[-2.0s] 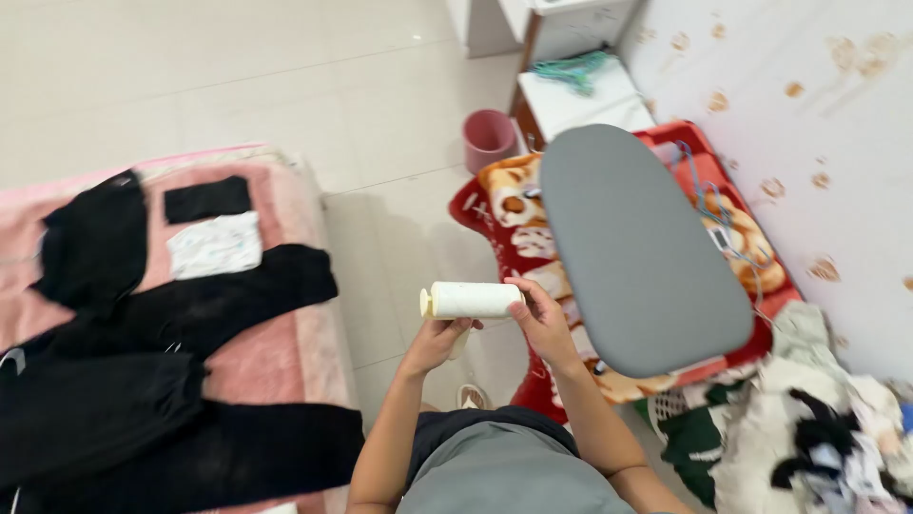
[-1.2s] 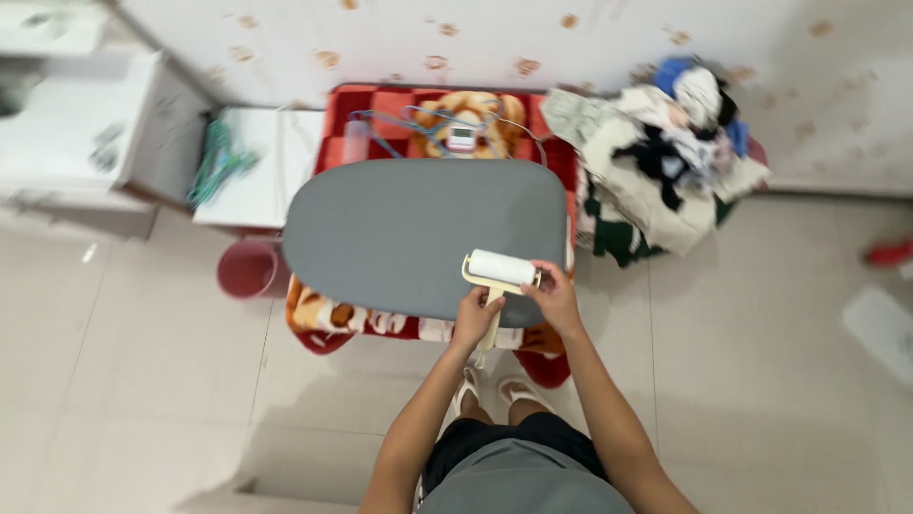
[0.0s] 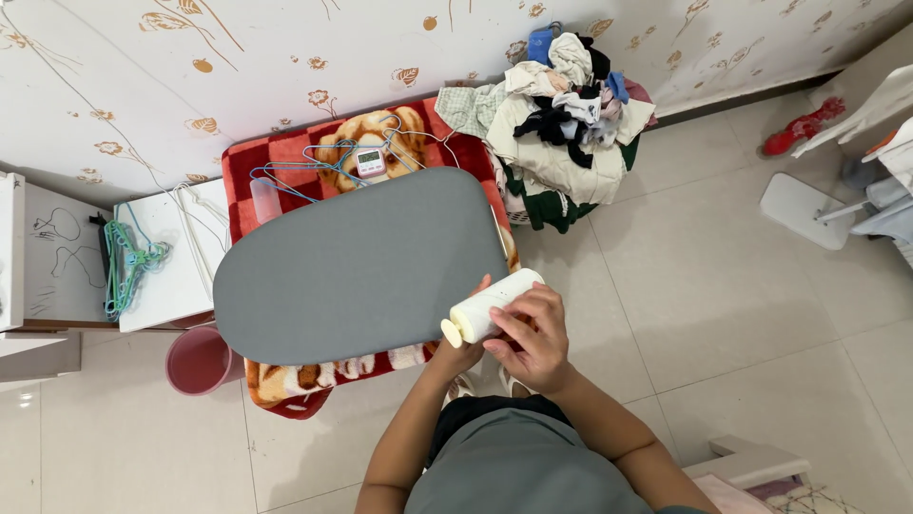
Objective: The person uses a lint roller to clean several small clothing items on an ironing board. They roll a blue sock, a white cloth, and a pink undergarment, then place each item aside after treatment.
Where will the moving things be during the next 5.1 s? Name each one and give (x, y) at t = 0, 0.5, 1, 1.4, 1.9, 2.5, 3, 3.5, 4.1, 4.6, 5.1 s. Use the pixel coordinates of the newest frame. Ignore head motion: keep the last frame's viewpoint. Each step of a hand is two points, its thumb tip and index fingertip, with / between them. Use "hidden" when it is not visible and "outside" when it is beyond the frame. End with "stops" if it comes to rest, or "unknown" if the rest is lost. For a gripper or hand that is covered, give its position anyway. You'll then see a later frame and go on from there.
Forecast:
cream lint roller: (488, 310) (529, 329) (562, 347) (581, 342) (571, 328) (520, 303) (520, 298) (510, 299) (501, 296) (452, 273) (471, 251)
white sticky lint sheet: hidden hidden hidden hidden hidden (555, 303) (541, 298) (533, 297) (547, 291) (575, 291) (586, 295)
left hand: (505, 323)/(504, 290) (529, 338)/(516, 293) (549, 349)/(532, 304) (570, 351)/(550, 300) (554, 331)/(541, 291) (528, 326)/(515, 300) (521, 317)/(514, 315) (521, 318)/(515, 316) (504, 311)/(501, 316) (451, 276)/(460, 279) (473, 262)/(458, 259)
right hand: (482, 343)/(492, 313) (509, 368)/(524, 360) (540, 383)/(552, 375) (558, 381)/(575, 376) (567, 347)/(574, 342) (594, 270)/(583, 264) (532, 304)/(537, 284) (538, 292)/(544, 289) (569, 267)/(559, 259) (573, 275)/(582, 284) (576, 287)/(571, 287)

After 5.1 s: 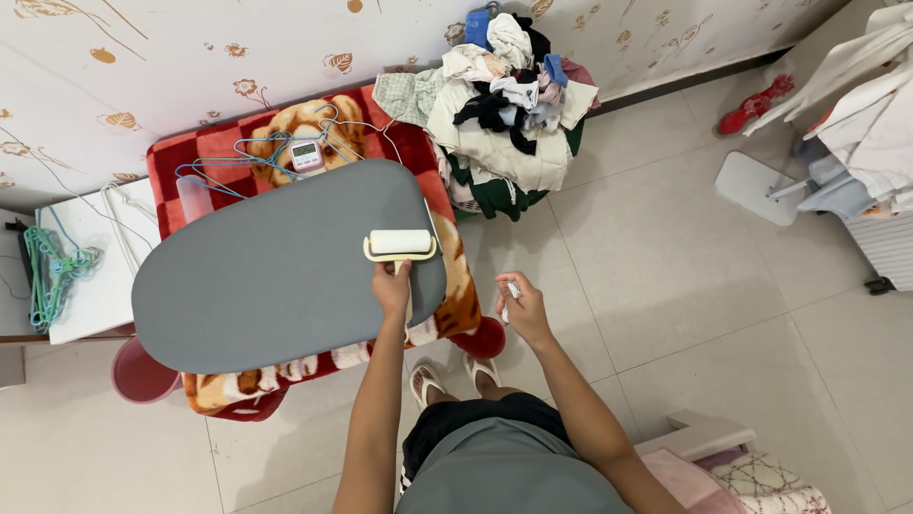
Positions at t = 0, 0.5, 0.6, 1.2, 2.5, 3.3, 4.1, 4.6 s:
white sticky lint sheet: (511, 293) (485, 287) (483, 284) hidden (278, 387) outside outside (102, 380)
bunch of crumpled grey paper balls: outside outside outside outside outside outside outside (4, 363)
left hand: (407, 262)/(393, 259) (387, 307)/(363, 302) (374, 321)/(340, 322) (407, 318)/(425, 294) (275, 383)/(254, 357) outside outside (95, 378)/(100, 377)
right hand: (501, 285)/(497, 284) (485, 272)/(488, 282) (481, 270)/(480, 272) (417, 314)/(418, 330) (280, 390)/(283, 387) (38, 398)/(29, 370) outside (16, 367)/(16, 356)

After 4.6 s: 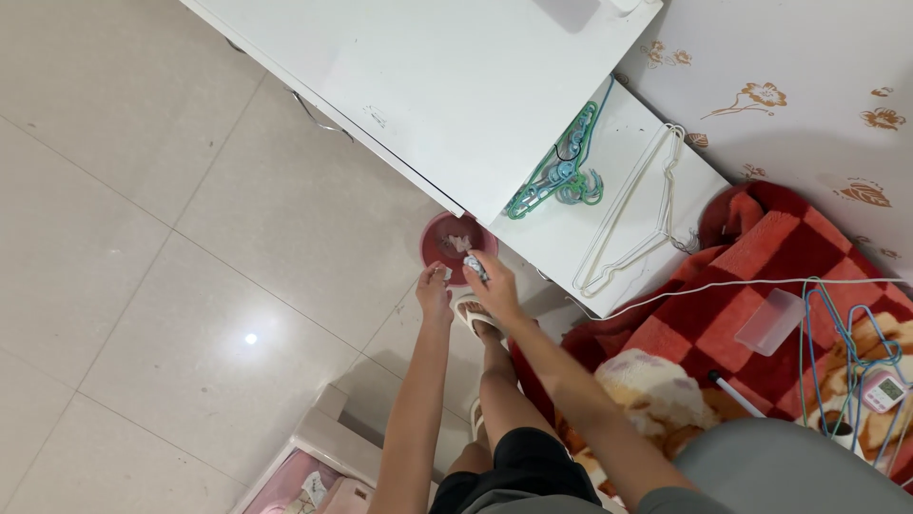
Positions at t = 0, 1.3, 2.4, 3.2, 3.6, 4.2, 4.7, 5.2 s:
bunch of crumpled grey paper balls: (476, 267) (467, 313) hidden hidden hidden hidden hidden hidden
left hand: (443, 266)/(440, 262) (464, 350)/(459, 331) outside outside outside outside outside outside
right hand: (469, 267)/(474, 252) (499, 342)/(500, 351) outside outside outside outside outside outside

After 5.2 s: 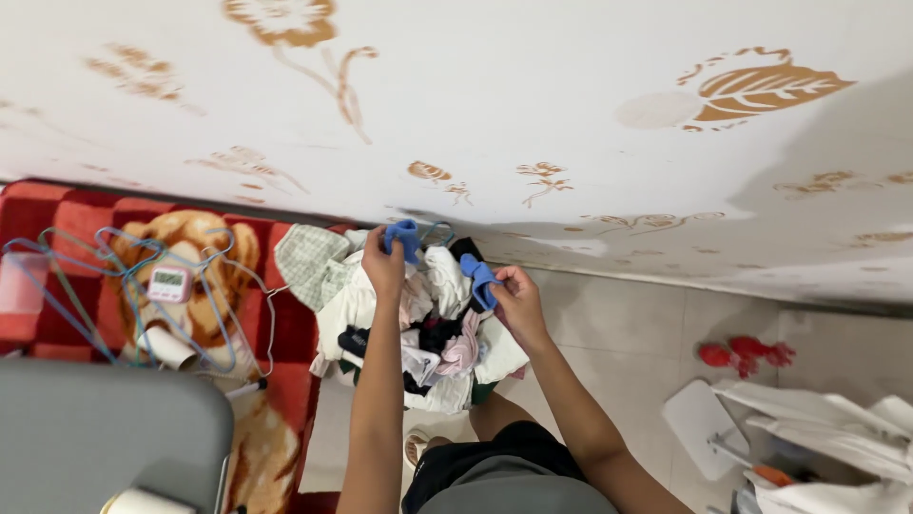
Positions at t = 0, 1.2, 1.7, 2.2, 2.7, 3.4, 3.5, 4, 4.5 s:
blue sock: (479, 281) outside outside outside outside outside outside outside outside
blue sock: (402, 238) outside outside outside outside outside outside outside outside
left hand: (394, 238)/(387, 229) outside outside outside outside outside outside outside outside
right hand: (492, 285)/(497, 281) outside outside outside outside outside outside outside (31, 465)/(43, 449)

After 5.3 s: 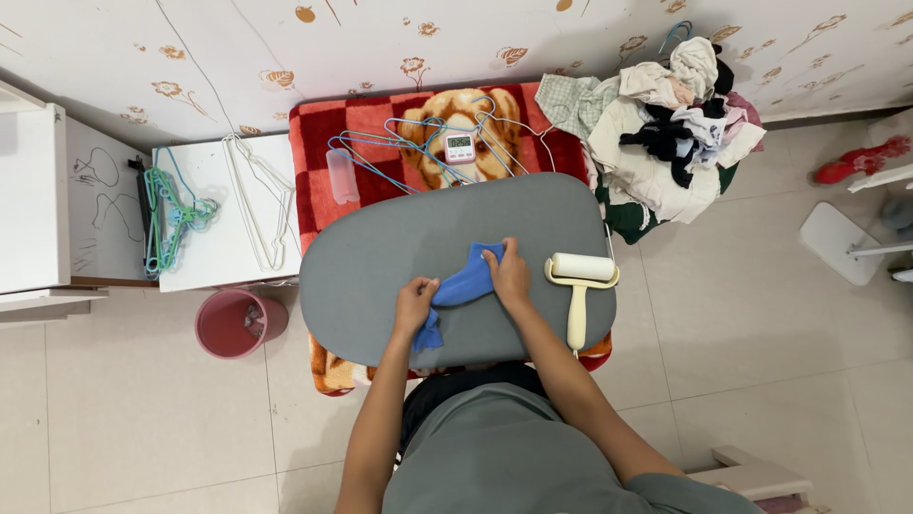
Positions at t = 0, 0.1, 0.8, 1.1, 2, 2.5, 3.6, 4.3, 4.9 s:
blue sock: (468, 278) (465, 277) (459, 271) (472, 272) (454, 279) (476, 319) stops
blue sock: (428, 331) (425, 329) (441, 323) (443, 320) (414, 311) (450, 296) (468, 333) (489, 314) (499, 306)
left hand: (435, 281)/(434, 287) (425, 278)/(428, 282) (440, 284)/(432, 286) (449, 274)/(438, 279) (398, 269)/(402, 265) (442, 287)/(443, 278) (428, 296)/(437, 307) (498, 353)/(488, 354) (488, 318)/(497, 304)
right hand: (486, 250)/(506, 241) (489, 252)/(511, 235) (481, 253)/(490, 249) (487, 257)/(495, 250) (453, 286)/(447, 264) (451, 276)/(454, 272) (474, 323)/(468, 317) (483, 288)/(502, 296) (494, 280)/(500, 297)

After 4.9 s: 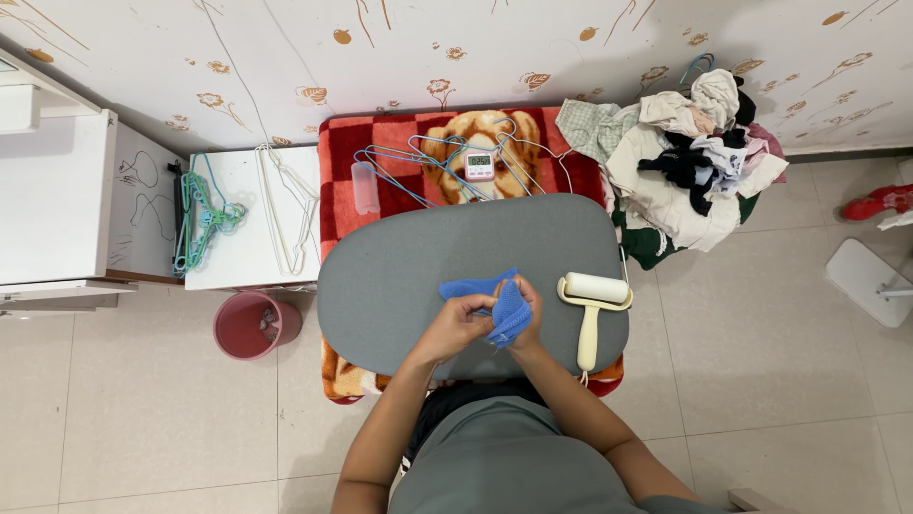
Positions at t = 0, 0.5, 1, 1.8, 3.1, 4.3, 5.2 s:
blue sock: (508, 313) (486, 301) (477, 302) (467, 284) (453, 278) (473, 289) (465, 293)
left hand: (497, 323)/(507, 310) (474, 298)/(475, 298) (425, 282)/(428, 287) (400, 279)/(399, 270) (412, 277)/(412, 272) (459, 301)/(455, 297) (434, 282)/(437, 285)
right hand: (504, 287)/(510, 304) (480, 290)/(491, 296) (514, 317)/(508, 295) (529, 281)/(543, 274) (492, 282)/(502, 271) (506, 268)/(501, 280) (500, 272)/(502, 252)

